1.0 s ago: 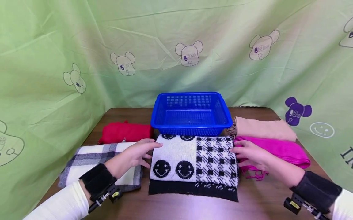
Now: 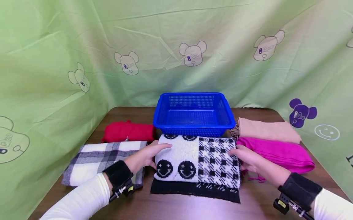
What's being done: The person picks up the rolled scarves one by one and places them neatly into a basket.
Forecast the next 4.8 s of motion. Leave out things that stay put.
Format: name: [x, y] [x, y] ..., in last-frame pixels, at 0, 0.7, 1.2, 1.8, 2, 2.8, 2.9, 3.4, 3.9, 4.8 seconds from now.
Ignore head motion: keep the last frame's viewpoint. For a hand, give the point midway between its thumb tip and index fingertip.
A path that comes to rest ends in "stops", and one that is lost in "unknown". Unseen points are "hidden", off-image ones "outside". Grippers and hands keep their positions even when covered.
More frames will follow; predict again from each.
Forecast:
black and white smiley patterned scarf: [196, 164] [198, 165] [199, 164] [202, 162] [203, 160] [204, 153] [205, 153] [204, 153] [203, 151] [198, 140]
left hand: [167, 147] [164, 153] [162, 153] [160, 150] [159, 148] [156, 142] [156, 142] [156, 140] [156, 138] [160, 132]
right hand: [232, 154] [232, 154] [233, 152] [239, 148] [241, 146] [245, 139] [246, 139] [245, 137] [245, 134] [232, 129]

